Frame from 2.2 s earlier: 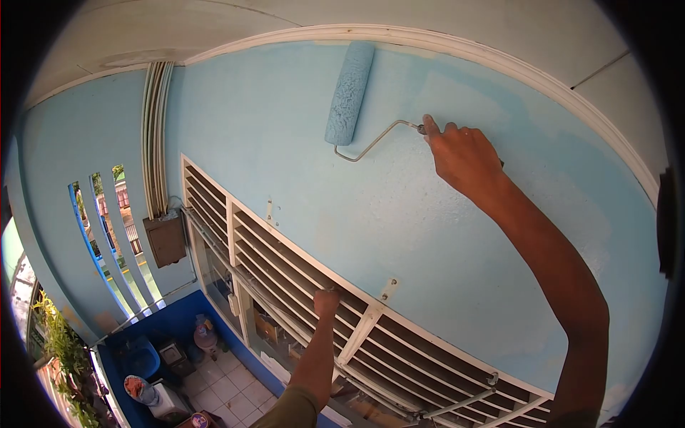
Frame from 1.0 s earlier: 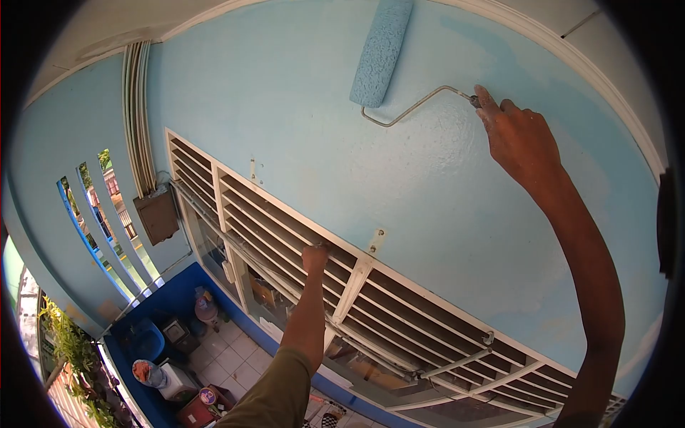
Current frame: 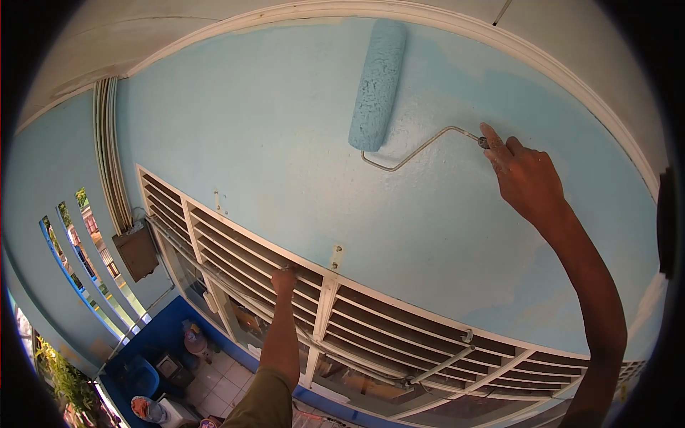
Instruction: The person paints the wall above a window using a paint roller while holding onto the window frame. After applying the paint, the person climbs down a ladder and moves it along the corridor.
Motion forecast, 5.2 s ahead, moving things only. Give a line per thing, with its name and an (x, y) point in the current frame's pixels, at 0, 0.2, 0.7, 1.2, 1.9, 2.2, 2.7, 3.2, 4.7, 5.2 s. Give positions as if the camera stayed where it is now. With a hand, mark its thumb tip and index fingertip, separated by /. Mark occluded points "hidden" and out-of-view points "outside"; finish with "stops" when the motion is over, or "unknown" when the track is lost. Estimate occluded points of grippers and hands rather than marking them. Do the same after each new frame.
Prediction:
blue paint roller: (378, 86) (431, 100) (428, 98) (459, 117) (483, 130) (499, 142) (530, 151) (478, 120) (583, 193) (536, 155)
left hand: (293, 267)/(289, 275) (292, 268)/(289, 275) (313, 287)/(307, 293) (391, 309)/(388, 320) (414, 320)/(417, 323) stops
right hand: (493, 157)/(487, 126) (537, 187)/(532, 153) (528, 189)/(527, 157) (543, 215)/(545, 182) (553, 228)/(556, 201) (567, 241)/(571, 213) (600, 238)/(601, 209) (572, 206)/(570, 178) (624, 275)/(627, 254) (610, 237)/(609, 209)

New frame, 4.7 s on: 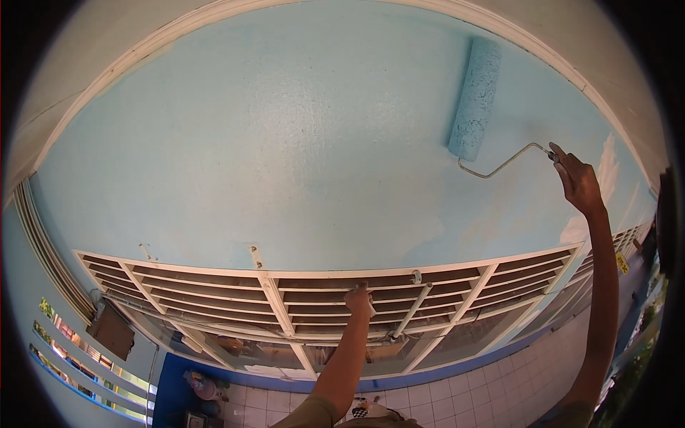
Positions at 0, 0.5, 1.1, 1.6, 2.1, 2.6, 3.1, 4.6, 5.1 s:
blue paint roller: (475, 98) (398, 82) (417, 95) (457, 197) (440, 260) (448, 243) (444, 247) (437, 262) (465, 202)
right hand: (558, 163)/(553, 142) (521, 131)/(508, 104) (508, 176)/(504, 152) (449, 289)/(457, 274) (429, 334)/(437, 321) (433, 320)/(441, 308) (428, 327)/(437, 314) (421, 334)/(430, 321) (447, 291)/(457, 277)

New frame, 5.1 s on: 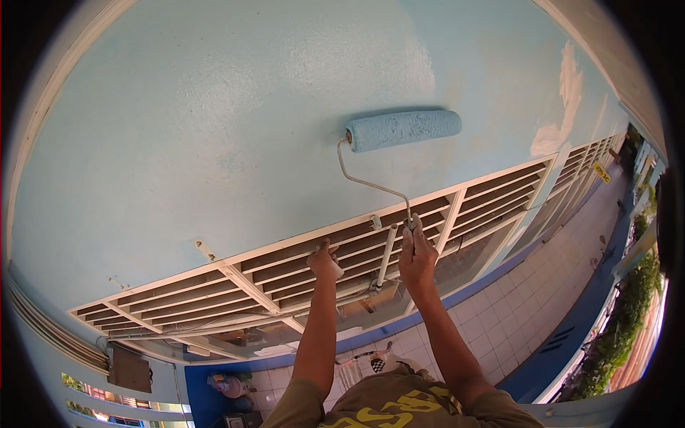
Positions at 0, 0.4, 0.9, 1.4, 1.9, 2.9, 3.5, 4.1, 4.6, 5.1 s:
blue paint roller: (405, 129) (406, 81) (404, 199) (425, 92) (421, 190) (429, 176) (440, 156) (439, 156) (450, 158) (472, 159)
left hand: (328, 239)/(326, 242) (327, 239)/(325, 242) (327, 239)/(326, 241) (327, 239)/(327, 242) (335, 239)/(337, 241) (366, 228)/(371, 229) (367, 259)/(373, 256) (361, 271)/(372, 258) (370, 240)/(381, 228) (371, 225)/(380, 214)
right hand: (408, 234)/(416, 215) (414, 200)/(423, 180) (410, 278)/(416, 263) (437, 201)/(445, 183) (430, 267)/(436, 253) (438, 258)/(443, 245) (403, 232)/(392, 244) (395, 203)/(380, 205) (392, 179)/(383, 181) (424, 186)/(414, 183)

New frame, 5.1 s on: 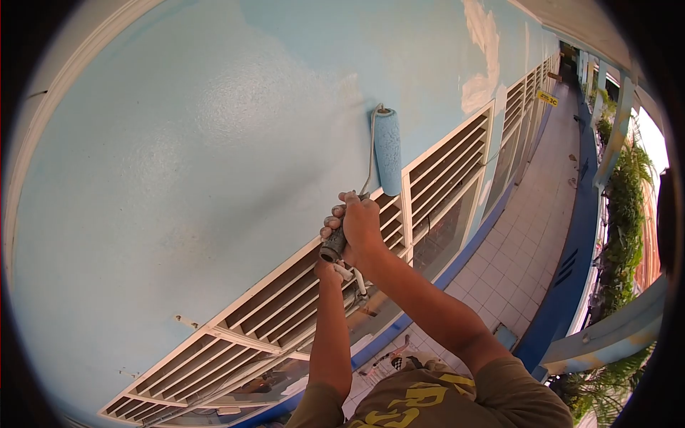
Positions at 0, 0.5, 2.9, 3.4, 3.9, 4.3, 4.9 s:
blue paint roller: (387, 151) (374, 162) (379, 152) (382, 150) (397, 142) (401, 142) (425, 130)
left hand: (323, 247)/(329, 233) (321, 258)/(326, 245) (322, 244)/(330, 227) (320, 243)/(326, 232) (326, 246)/(331, 246) stops
right hand: (348, 198)/(338, 198) (336, 221)/(326, 223) (347, 209)/(340, 209) (345, 206)/(337, 206) (366, 189)/(359, 189) (367, 187)/(360, 190) (402, 166)/(397, 168)

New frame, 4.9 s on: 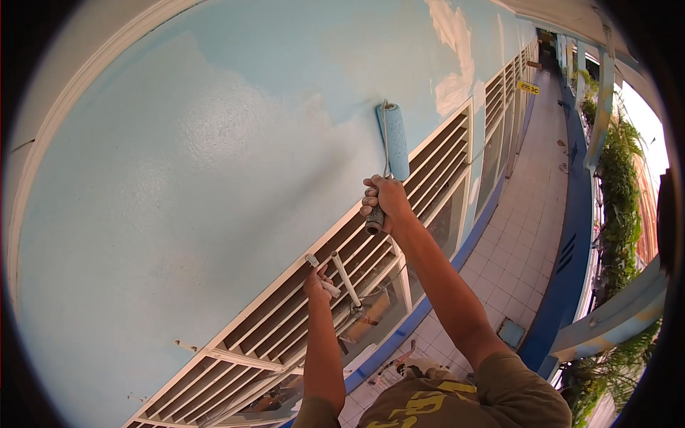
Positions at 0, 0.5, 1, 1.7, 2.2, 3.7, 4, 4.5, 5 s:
blue paint roller: (393, 141) (374, 155) (406, 127) (399, 134) (402, 129) (406, 126) (428, 105) (404, 126) (432, 100)
left hand: (313, 265)/(319, 265) (314, 265)/(321, 266) (313, 266)/(320, 266) (314, 266)/(318, 266) (316, 264)/(323, 265) (352, 225)/(359, 227) stops
right hand: (374, 180)/(369, 183) (356, 207)/(350, 215) (384, 164)/(381, 165) (379, 179)/(375, 183) (388, 169)/(384, 173) (399, 173)/(396, 181) (426, 134)/(423, 139) (395, 169)/(391, 175) (434, 130)/(432, 135)

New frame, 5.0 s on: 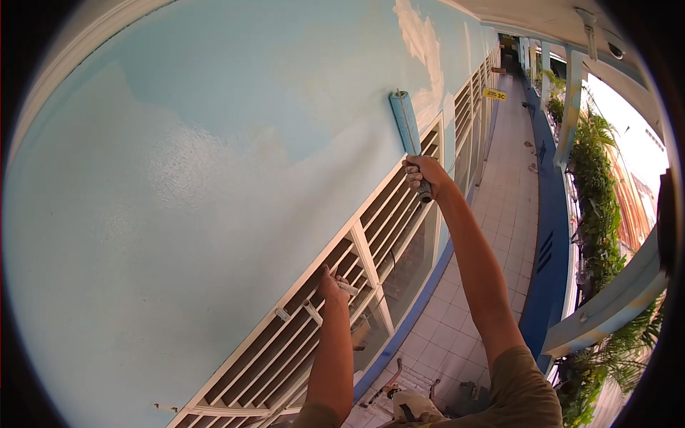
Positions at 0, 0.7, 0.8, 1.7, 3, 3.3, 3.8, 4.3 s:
blue paint roller: (406, 123) (353, 160) (353, 154) (344, 116) (277, 6) (312, 84) (343, 189) (274, 49)
right hand: (408, 157)/(406, 163) (392, 232)/(397, 240) (387, 228)/(393, 235) (379, 197)/(387, 203) (313, 101)/(329, 118) (351, 177)/(362, 184) (388, 258)/(399, 260) (339, 140)/(359, 154)

